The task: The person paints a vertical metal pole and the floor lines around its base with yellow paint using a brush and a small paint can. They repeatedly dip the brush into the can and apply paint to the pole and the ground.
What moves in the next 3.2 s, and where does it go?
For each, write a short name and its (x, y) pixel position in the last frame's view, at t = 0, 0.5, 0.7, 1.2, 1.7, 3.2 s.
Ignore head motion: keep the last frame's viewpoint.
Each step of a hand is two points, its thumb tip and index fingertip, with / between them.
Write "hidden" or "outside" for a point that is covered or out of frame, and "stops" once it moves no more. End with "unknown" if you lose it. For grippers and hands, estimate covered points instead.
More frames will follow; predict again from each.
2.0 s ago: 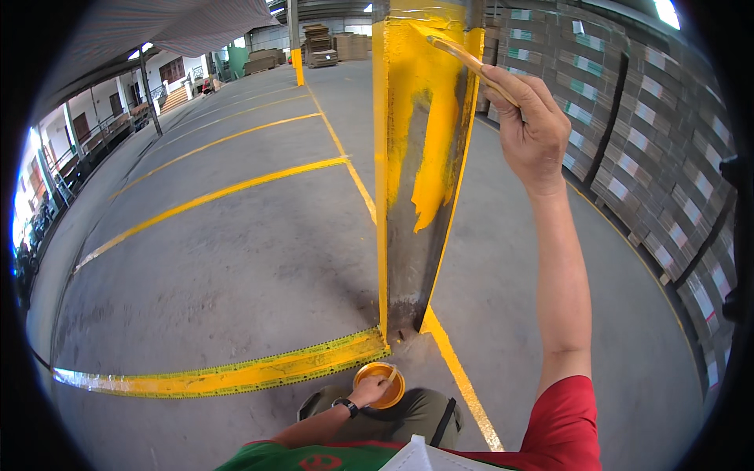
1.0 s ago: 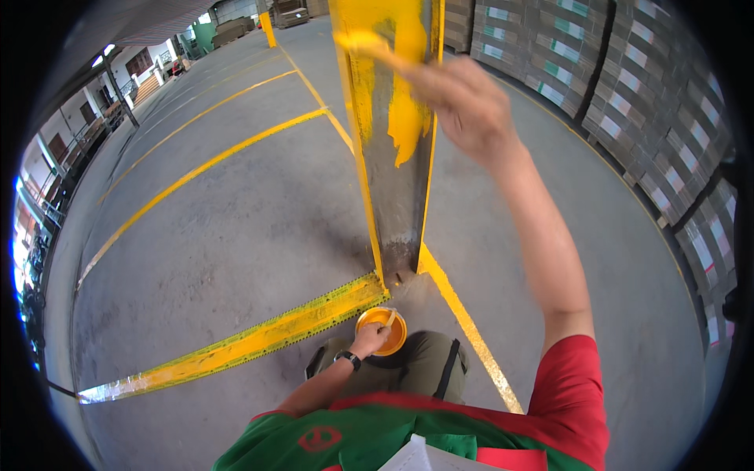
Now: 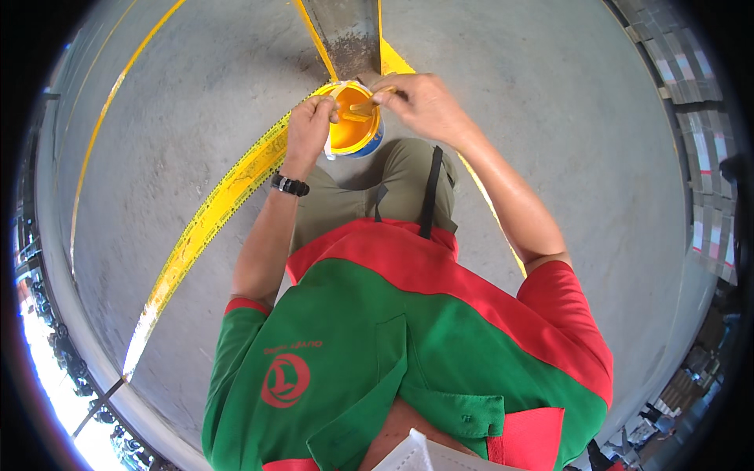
wooden-handled paintbrush: (371, 104) (360, 104) (366, 95) (372, 63) (358, 51) outside
blue can of yellow paint: (351, 120) (340, 115) (345, 112) (333, 77) (319, 69) (351, 139)
left hand: (329, 99)/(337, 108) (336, 87)/(340, 96) (329, 80)/(335, 87) (309, 34)/(318, 44) (284, 12)/(297, 22) (339, 121)/(342, 128)
right hand: (378, 97)/(375, 87) (355, 112)/(357, 104) (367, 96)/(366, 86) (419, 56)/(410, 61) (406, 70)/(397, 57) outside

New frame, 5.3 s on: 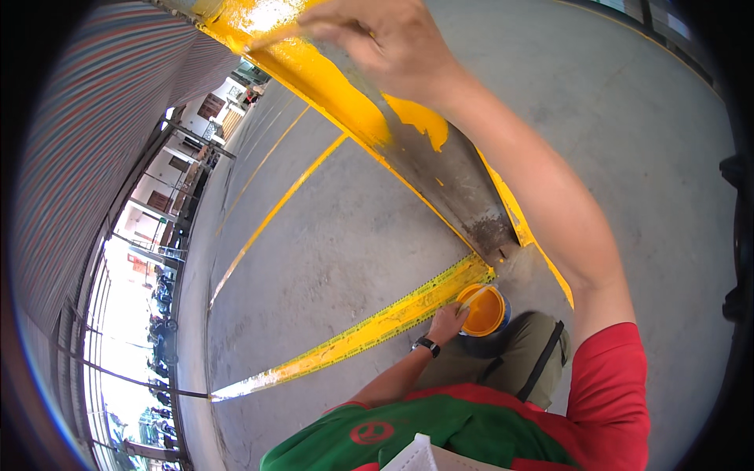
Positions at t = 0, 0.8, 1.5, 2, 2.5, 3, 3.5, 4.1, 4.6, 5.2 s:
wooden-handled paintbrush: (295, 32) (391, 102) (389, 135) (400, 135) (459, 211) (426, 134) (470, 209) (446, 188) (440, 198) (424, 153)
left hand: (468, 309)/(462, 311) (471, 310)/(463, 312) (473, 309)/(466, 309) (473, 309)/(468, 308) (473, 310)/(467, 310) (472, 310)/(465, 310) (473, 311)/(465, 312) (476, 310)/(469, 309) (478, 309)/(473, 305) (480, 311)/(474, 301)
right hand: (319, 27)/(312, 13) (416, 104)/(404, 89) (435, 154)/(426, 140) (417, 141)/(407, 129) (475, 222)/(461, 213) (453, 151)/(450, 136) (478, 206)/(475, 197) (457, 176)/(452, 169) (446, 192)/(441, 180) (460, 184)/(435, 175)

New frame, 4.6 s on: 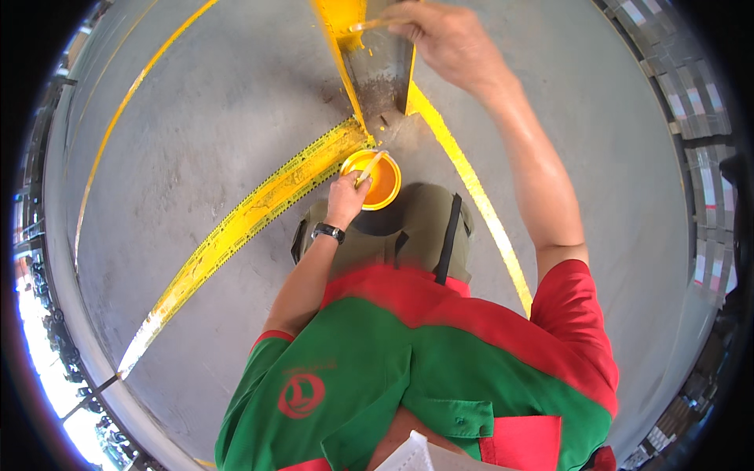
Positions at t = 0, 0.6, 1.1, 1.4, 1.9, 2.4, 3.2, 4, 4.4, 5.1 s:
wooden-handled paintbrush: (379, 24) outside hidden outside hidden outside hidden outside (402, 151) (384, 171)
left hand: (369, 179)/(361, 175) (371, 181)/(360, 171) (372, 180)/(361, 173) (372, 179)/(362, 172) (372, 178)/(362, 170) (371, 178)/(360, 174) (371, 174)/(361, 165) (365, 176)/(354, 168) (356, 167)/(344, 163) (359, 169)/(349, 162)
right hand: (392, 18)/(387, 2) (413, 12)/outside unknown

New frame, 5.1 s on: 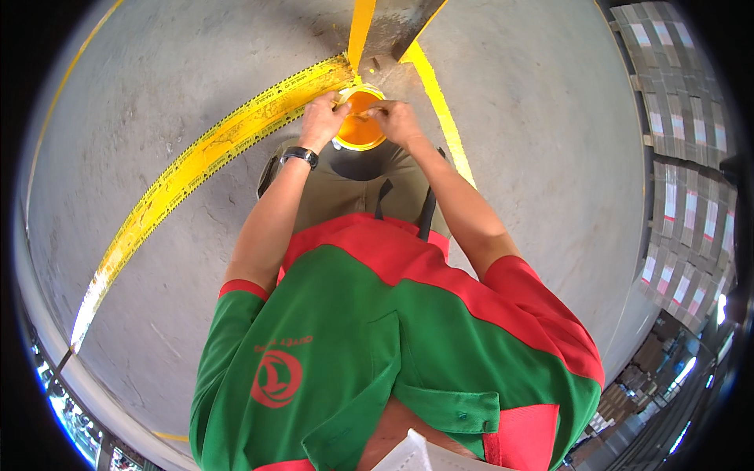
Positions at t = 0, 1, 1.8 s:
wooden-handled paintbrush: (372, 112) (389, 118) (379, 114)
right hand: (370, 112)/(373, 108) (411, 127)/(407, 119) (416, 115)/(406, 123)

